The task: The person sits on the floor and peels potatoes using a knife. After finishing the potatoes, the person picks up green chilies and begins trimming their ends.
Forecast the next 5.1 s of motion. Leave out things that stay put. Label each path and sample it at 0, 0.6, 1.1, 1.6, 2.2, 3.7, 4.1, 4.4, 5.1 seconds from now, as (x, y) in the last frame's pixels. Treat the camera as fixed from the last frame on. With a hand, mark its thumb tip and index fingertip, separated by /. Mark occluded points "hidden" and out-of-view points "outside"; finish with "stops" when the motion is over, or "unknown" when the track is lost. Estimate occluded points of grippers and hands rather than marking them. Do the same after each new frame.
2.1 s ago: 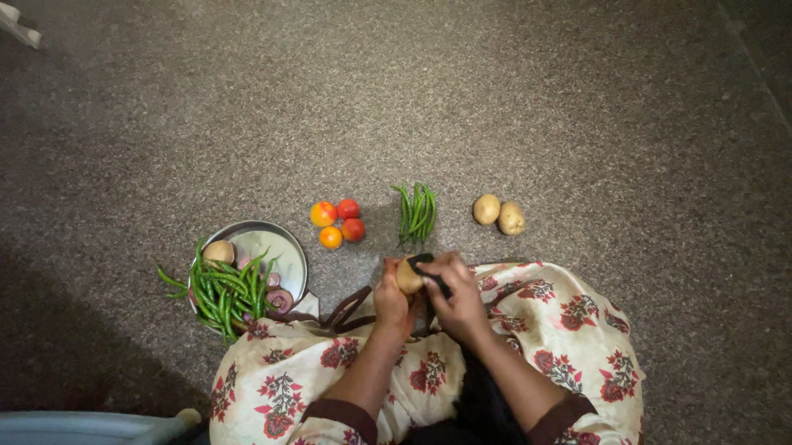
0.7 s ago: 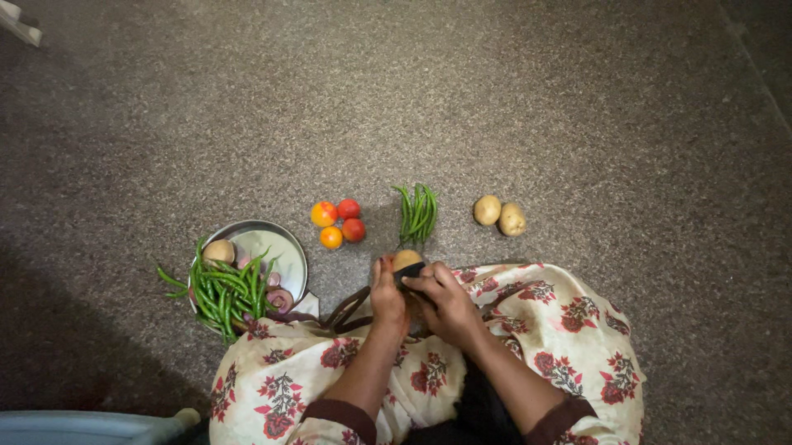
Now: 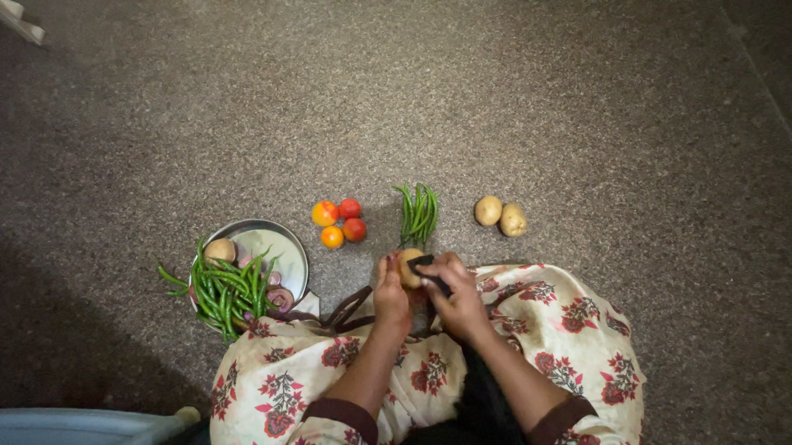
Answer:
light brown potato: (410, 268) (422, 271) (424, 272) (425, 269) (423, 270) (417, 272) (423, 269) stops
folded black cloth: (427, 269) (448, 272) (434, 262) (451, 272) (442, 264) (424, 260) (447, 273) stops
left hand: (388, 258)/(401, 252) (426, 263)/(423, 248) (435, 277)/(421, 248) (433, 280)/(422, 250) (430, 272)/(418, 247) (428, 276)/(420, 249) stops
right hand: (428, 284)/(422, 270) (441, 265)/(438, 257) (437, 276)/(431, 261) (445, 263)/(441, 252) (441, 269)/(438, 258) (428, 282)/(422, 266) (442, 264)/(437, 257) (438, 268)/(434, 256) (445, 260)/(438, 254)

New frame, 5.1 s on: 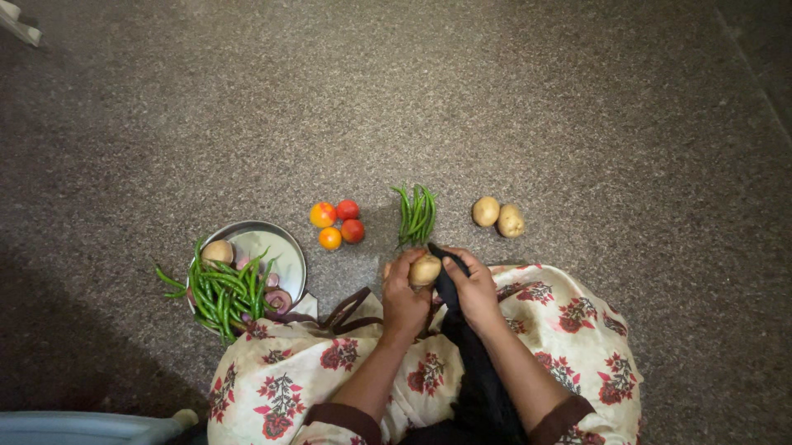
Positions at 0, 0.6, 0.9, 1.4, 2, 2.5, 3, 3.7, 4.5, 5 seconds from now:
light brown potato: (424, 269) (420, 271) (425, 269) (415, 274) (424, 268) (412, 258) (418, 269) (424, 270) stops
folded black cloth: (448, 271) (439, 263) (448, 271) (424, 261) (450, 271) (419, 266) (440, 266) (447, 269) (444, 276) (440, 276)
left hand: (429, 279)/(420, 252) (429, 273)/(415, 251) (431, 277)/(420, 252) (430, 275)/(418, 251) (439, 285)/(423, 252) (394, 259)/(407, 248) (402, 263)/(413, 255) (408, 260)/(419, 254) (396, 259)/(413, 253) (411, 257)/(419, 256)
right hand: (443, 261)/(437, 254) (437, 268)/(433, 255) (444, 261)/(438, 252) (425, 283)/(419, 263) (447, 258)/(440, 252) (424, 289)/(417, 271) (435, 271)/(434, 260) (441, 266)/(440, 258) (438, 269)/(438, 261) (434, 268)/(433, 264)

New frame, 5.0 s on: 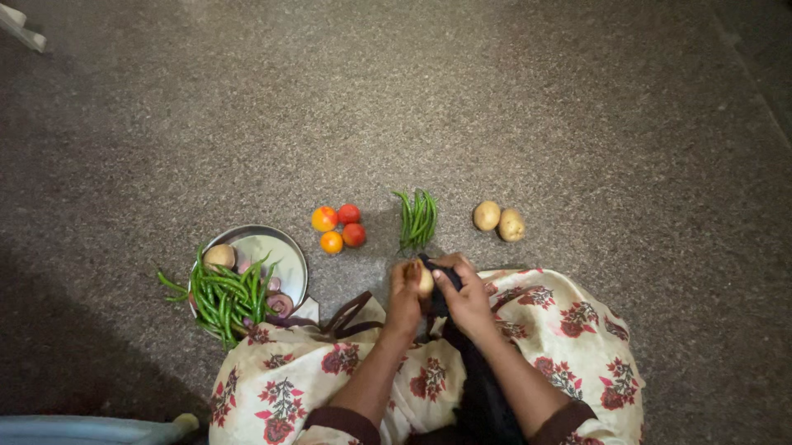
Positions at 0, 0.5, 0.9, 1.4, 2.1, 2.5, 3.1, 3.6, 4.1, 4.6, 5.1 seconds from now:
light brown potato: (422, 279) (409, 267) (421, 282) (413, 267) (408, 265) (418, 282) (417, 282) (411, 271) (410, 273) (420, 279) (410, 266)
folded black cloth: (441, 279) (415, 273) (438, 272) (418, 271) (413, 274) (432, 271) (426, 268) (416, 273) (417, 269) (441, 274) (413, 273)
left hand: (412, 261)/(420, 260) (394, 266)/(409, 257) (404, 261)/(423, 263) (393, 264)/(414, 258) (387, 262)/(410, 258) (399, 263)/(419, 265) (403, 262)/(416, 264) (395, 259)/(410, 255) (392, 263)/(415, 258) (402, 264)/(417, 260) (392, 262)/(412, 258)
right hand: (435, 272)/(433, 267) (423, 293)/(416, 281) (434, 275)/(431, 264) (427, 291)/(421, 279) (420, 297)/(413, 281) (433, 278)/(427, 267) (430, 284)/(425, 268) (425, 292)/(418, 278) (427, 289)/(420, 273) (435, 272)/(434, 265) (421, 296)/(413, 279)

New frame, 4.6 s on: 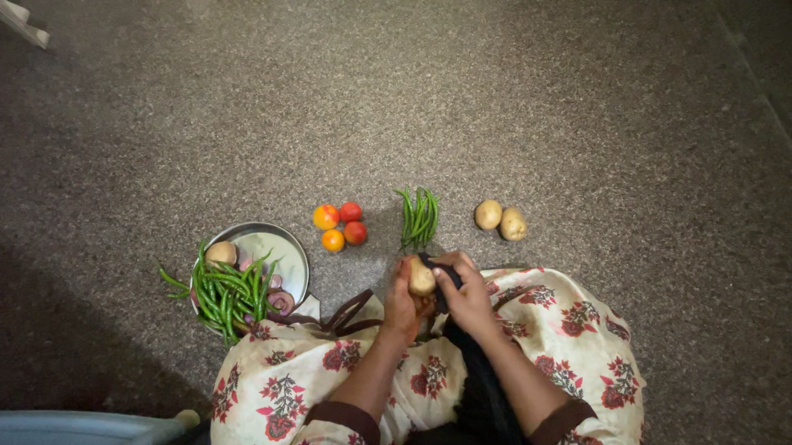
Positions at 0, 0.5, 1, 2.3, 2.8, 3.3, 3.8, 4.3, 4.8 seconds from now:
light brown potato: (421, 278) (411, 265) (418, 276) (415, 276) (410, 265) (422, 281) (407, 263) (416, 275) (414, 270)
folded black cloth: (442, 273) (414, 272) (434, 266) (425, 268) (415, 273) (442, 272) (412, 273) (431, 266) (424, 268)
left hand: (403, 263)/(418, 259) (393, 261)/(413, 257) (401, 262)/(415, 257) (398, 262)/(413, 259) (392, 261)/(405, 259) (406, 263)/(419, 262) (388, 257)/(405, 259) (399, 262)/(415, 258) (395, 260)/(415, 262)
right hand: (436, 271)/(435, 264) (422, 294)/(414, 278) (433, 275)/(431, 263) (431, 286)/(424, 271) (423, 295)/(415, 281) (437, 271)/(435, 262) (422, 295)/(413, 280) (434, 280)/(430, 266) (430, 288)/(424, 274)

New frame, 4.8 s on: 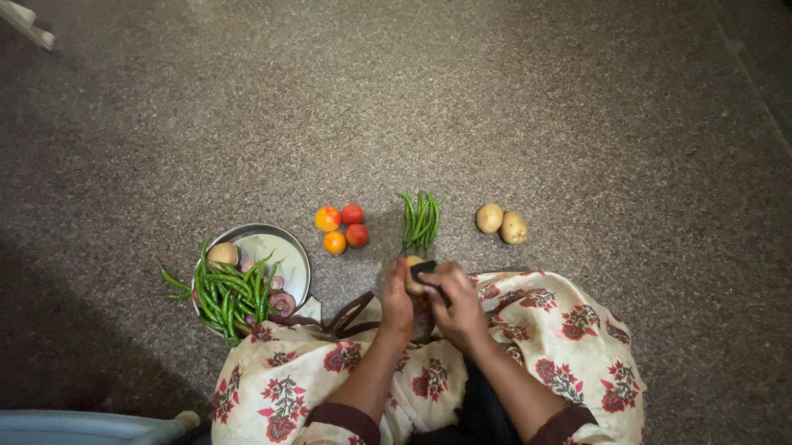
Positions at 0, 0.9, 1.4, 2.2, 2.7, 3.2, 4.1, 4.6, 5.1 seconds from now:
light brown potato: (415, 273) (418, 283) (416, 277) (417, 277) (421, 274) (434, 285) (426, 300) (424, 276) (420, 268)
folded black cloth: (424, 271) (435, 274) (425, 274) (426, 274) (421, 271) (446, 281) (496, 270) (467, 282) (466, 280)
left hand: (396, 263)/(416, 264) (404, 261)/(416, 262) (396, 262)/(410, 260) (395, 264)/(412, 263) (394, 264)/(410, 263) (405, 267)/(415, 262) (425, 312)/(417, 285) (428, 280)/(418, 258) (428, 275)/(411, 257)
right hand: (431, 290)/(425, 276) (435, 285)/(431, 270) (431, 291)/(424, 277) (430, 289)/(425, 277) (427, 292)/(421, 278) (437, 273)/(435, 266) (508, 258)/(507, 254) (480, 269)/(479, 264) (481, 268)/(479, 261)

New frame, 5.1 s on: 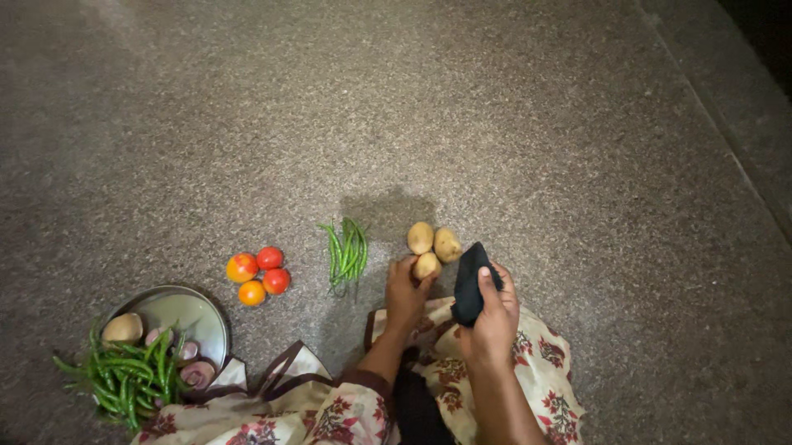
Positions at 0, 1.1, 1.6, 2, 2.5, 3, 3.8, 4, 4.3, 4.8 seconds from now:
light brown potato: (427, 266) (518, 258) stops
folded black cloth: (471, 282) (478, 268) (518, 273) (531, 280) (514, 277) (491, 270) (488, 272) (484, 274) (477, 275) (466, 278)
green chili: hidden hidden hidden hidden hidden hidden (236, 247) (269, 233) (390, 252) (454, 280)
left hand: (432, 277)/(416, 259) (474, 338)/(458, 339) (472, 339)/(468, 341) (330, 252)/(333, 251) (284, 258)/(262, 270) (263, 270)/(241, 283) (249, 258)/(236, 261) (282, 254)/(276, 247) (396, 275)/(392, 266) (447, 296)/(443, 293)
right hand: (486, 270)/(484, 263) (489, 257)/(489, 251) (525, 261)/(525, 257) (534, 271)/(534, 266) (517, 267)/(515, 262) (492, 259)/(490, 254) (488, 261)/(487, 257) (485, 263)/(483, 259) (485, 264)/(481, 259) (471, 266)/(465, 264)

